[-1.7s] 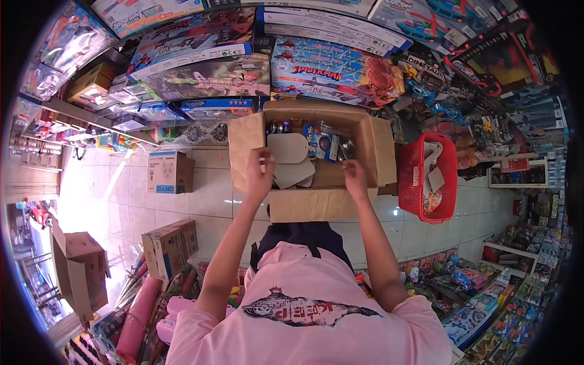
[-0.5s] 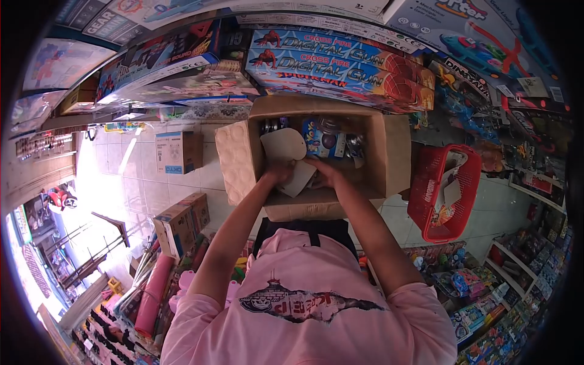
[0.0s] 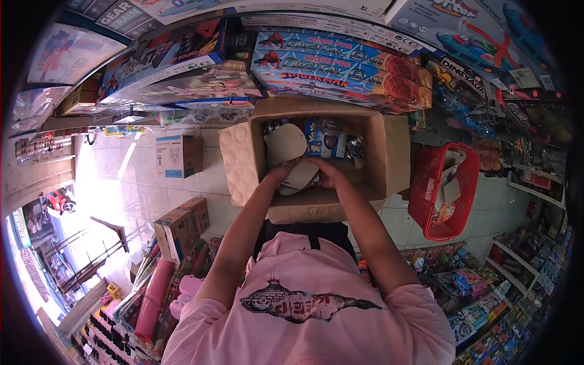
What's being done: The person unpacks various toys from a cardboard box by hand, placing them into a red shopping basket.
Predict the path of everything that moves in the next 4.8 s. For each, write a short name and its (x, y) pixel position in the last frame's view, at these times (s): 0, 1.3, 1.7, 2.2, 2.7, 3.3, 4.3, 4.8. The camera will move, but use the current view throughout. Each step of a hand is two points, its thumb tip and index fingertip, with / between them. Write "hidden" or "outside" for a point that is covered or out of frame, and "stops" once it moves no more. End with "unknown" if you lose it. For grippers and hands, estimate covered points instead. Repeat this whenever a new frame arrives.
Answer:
small square carded toy: hidden (351, 255) (401, 263) (439, 229) (452, 176) hidden hidden hidden
bunch of white-backed toy packs: (300, 174) (376, 262) (423, 271) (438, 259) (451, 237) (463, 207) (445, 202) (445, 202)
left hand: (297, 159)/(294, 163) (359, 252)/(364, 246) (408, 256)/(406, 253) (448, 224)/(442, 217) (445, 188)/(447, 183) (467, 201)/(467, 198) (374, 245)/(373, 242) (238, 246)/(237, 246)
right hand: (306, 158)/(304, 162) (390, 271)/(388, 257) (432, 282)/(428, 270) (447, 269)/(443, 258) (463, 248)/(458, 240) (455, 214)/(473, 218) (389, 259)/(400, 255) (324, 292)/(326, 287)

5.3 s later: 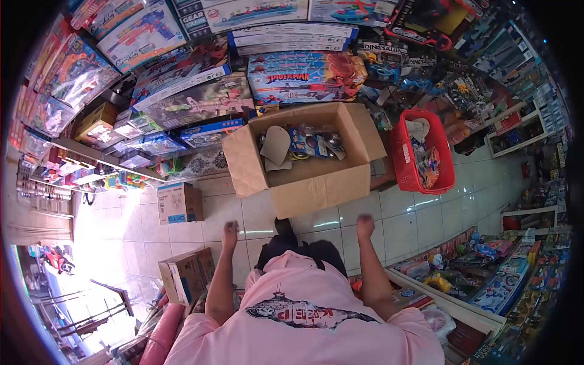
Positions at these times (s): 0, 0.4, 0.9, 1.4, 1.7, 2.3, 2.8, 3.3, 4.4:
toy pack with rounded white card: (275, 145) (275, 145) (276, 147) (275, 142) (277, 140) (278, 142) (278, 147) (342, 165) (426, 126)
blue and orange yo-yo packs: (308, 143) (308, 143) (308, 143) (307, 139) (308, 138) (318, 136) (327, 130) (397, 171) (449, 176)
left hand: (235, 222)/(236, 223) (259, 151)/(269, 154) (268, 145)/(274, 156) (268, 138)/(274, 148) (271, 140)/(276, 149) (275, 150)/(275, 151) (274, 156)/(274, 151) (338, 170)/(340, 165) (422, 122)/(417, 121)
right hand: (361, 214)/(362, 217) (335, 145)/(339, 152) (325, 132)/(317, 142) (323, 125)/(316, 140) (321, 121)/(313, 130) (320, 143)/(317, 146) (330, 142)/(331, 140) (398, 188)/(400, 185) (453, 188)/(454, 188)

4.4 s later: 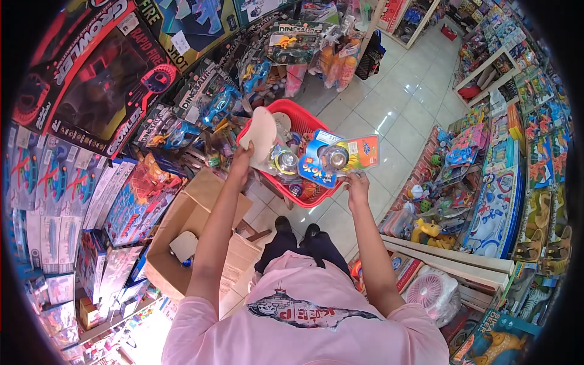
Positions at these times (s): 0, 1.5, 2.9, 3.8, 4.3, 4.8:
toy pack with rounded white card: (263, 139) (290, 123) stops
blue and orange yo-yo packs: (338, 157) (321, 155) (314, 159) stops
left hand: (253, 143)/(253, 139) (303, 167)/(311, 158) (286, 265)/(286, 257) (208, 310)/(208, 305) (179, 307)/(174, 296) (181, 289)/(172, 284)
right hand: (348, 173)/(351, 168) (323, 176)/(326, 155) (313, 261)/(313, 251) (293, 273)/(292, 274) (237, 266)/(242, 256) (215, 236)/(211, 219)

